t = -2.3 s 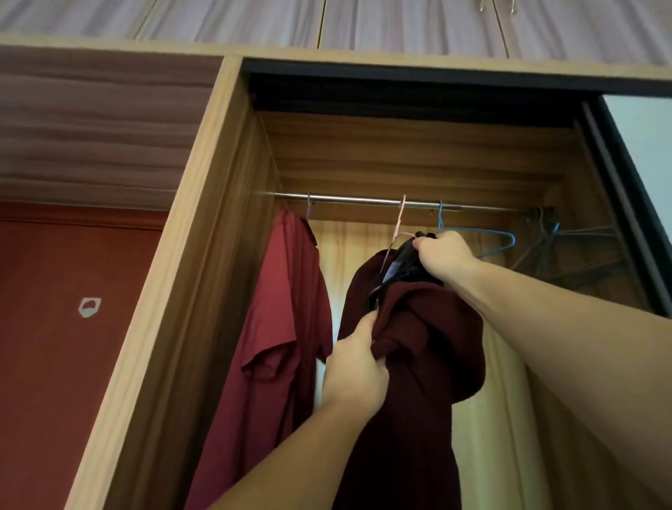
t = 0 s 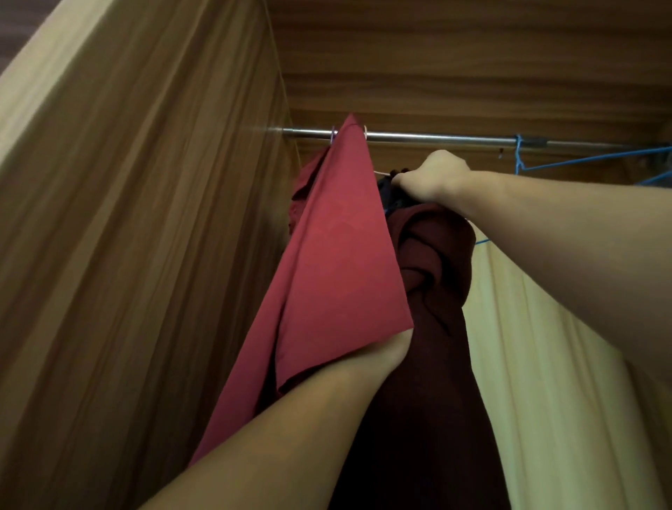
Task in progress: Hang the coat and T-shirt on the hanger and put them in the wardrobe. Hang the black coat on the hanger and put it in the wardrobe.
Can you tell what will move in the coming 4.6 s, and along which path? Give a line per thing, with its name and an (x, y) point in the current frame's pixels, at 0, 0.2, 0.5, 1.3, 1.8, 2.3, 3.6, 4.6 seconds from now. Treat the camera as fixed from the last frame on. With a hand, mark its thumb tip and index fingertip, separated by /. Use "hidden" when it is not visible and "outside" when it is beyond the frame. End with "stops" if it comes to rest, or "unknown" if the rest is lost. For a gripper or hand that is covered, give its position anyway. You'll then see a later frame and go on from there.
maroon hooded coat on a pink hanger: (425, 368) (443, 392) (490, 439) outside hidden hidden hidden hidden
right hand: (390, 176)/(415, 185) (410, 173)/(432, 185) (462, 183)/(472, 192) outside unknown

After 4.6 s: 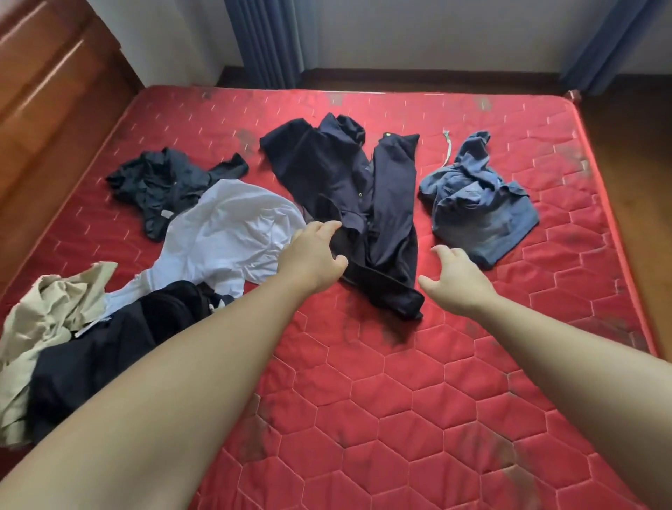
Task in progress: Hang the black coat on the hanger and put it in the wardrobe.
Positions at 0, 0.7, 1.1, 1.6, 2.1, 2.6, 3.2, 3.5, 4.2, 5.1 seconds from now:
black coat: (352, 205) (352, 205) (359, 210) (360, 191) (428, 166) (464, 168) (284, 459) hidden hidden hidden
left hand: (339, 255)/(336, 221) (350, 268)/(364, 256) (354, 258)/(356, 261) (369, 215)/(369, 217) outside outside/(278, 0) unknown
right hand: (417, 277)/(431, 251) (380, 289)/(389, 278) (382, 286)/(382, 291) (412, 218)/(421, 232) outside unknown

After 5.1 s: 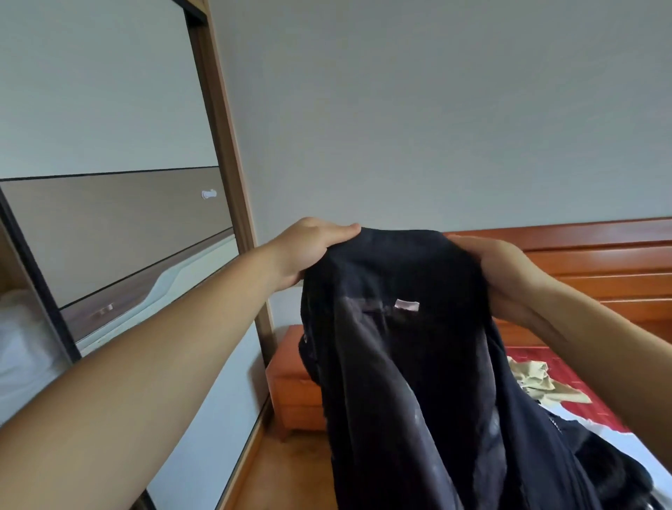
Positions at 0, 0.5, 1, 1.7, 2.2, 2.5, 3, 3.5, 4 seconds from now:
black coat: (420, 379) (372, 382) (246, 366) (32, 291) outside outside outside outside outside
left hand: (362, 228)/(368, 249) (357, 291)/(371, 293) (221, 184)/(203, 209) outside outside outside outside outside outside
right hand: (440, 246)/(422, 257) (374, 199)/(371, 215) (255, 282)/(287, 218) (19, 134)/(29, 167) outside outside outside outside outside

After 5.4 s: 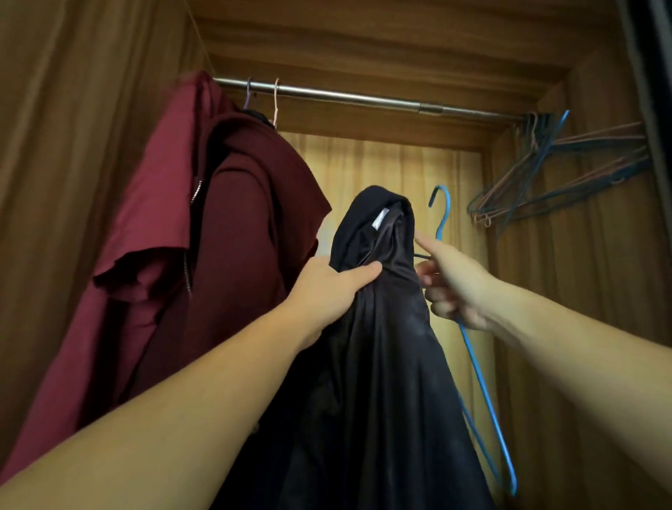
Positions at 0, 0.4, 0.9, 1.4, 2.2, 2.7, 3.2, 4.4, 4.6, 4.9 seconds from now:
black coat: (368, 373) outside hidden hidden hidden hidden hidden hidden hidden hidden
blue wire hanger: (457, 305) outside hidden hidden hidden hidden hidden hidden hidden hidden
left hand: (382, 267)/(376, 268) outside/(516, 486) unknown
right hand: (410, 232)/(421, 270) (513, 395)/(537, 430) unknown

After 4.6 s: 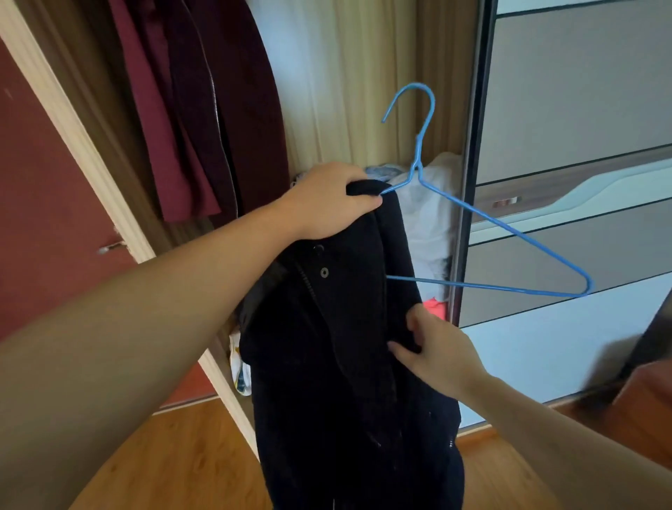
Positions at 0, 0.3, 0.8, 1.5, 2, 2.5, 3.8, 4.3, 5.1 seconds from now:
black coat: (346, 358) (330, 340) (333, 351) (368, 323) (366, 315) (372, 324) (399, 328) (385, 329) (354, 319)
blue wire hanger: (425, 231) (395, 199) (296, 253) (361, 206) (353, 169) (384, 211) (383, 230) (369, 215) (351, 145)
left hand: (379, 195)/(371, 199) (330, 162)/(322, 179) (245, 225)/(244, 226) (319, 207)/(318, 219) (333, 191)/(336, 203) (340, 195)/(346, 184) (295, 202)/(304, 185) (287, 179)/(296, 179) (376, 172)/(378, 179)
right hand: (390, 345)/(410, 334) (415, 319)/(413, 317) (421, 232)/(441, 242) (454, 133)/(442, 128) (372, 202)/(366, 168) (330, 160)/(370, 191) (356, 191)/(366, 219) (352, 170)/(357, 193) (330, 60)/(328, 118)

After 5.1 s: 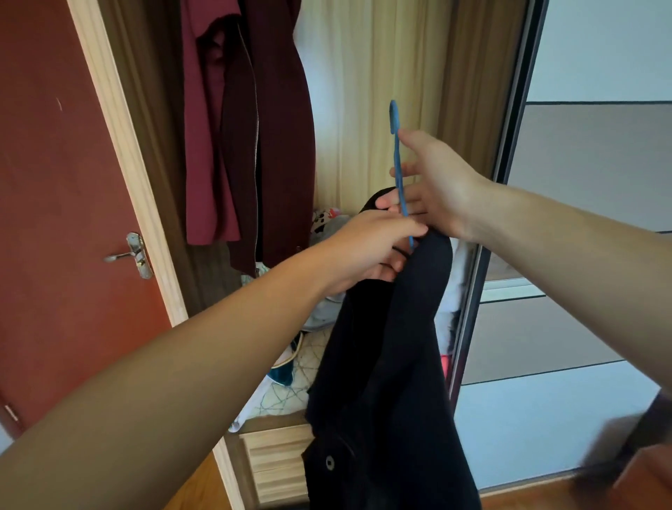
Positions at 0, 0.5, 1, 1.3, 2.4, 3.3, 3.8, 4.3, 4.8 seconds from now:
black coat: (388, 373) (441, 354) (529, 283) (514, 171) (376, 21) (355, 16) (355, 27) (366, 23) (364, 40)
blue wire hanger: (403, 205) (442, 177) (489, 71) outside outside outside outside outside outside
left hand: (424, 233)/(427, 239) (469, 199)/(468, 200) (558, 120)/(521, 119) (567, 150)/(496, 57) (365, 6)/outside outside outside outside outside
right hand: (396, 131)/(382, 177) (445, 265)/(474, 288) (505, 113)/(505, 117) outside outside outside outside outside outside

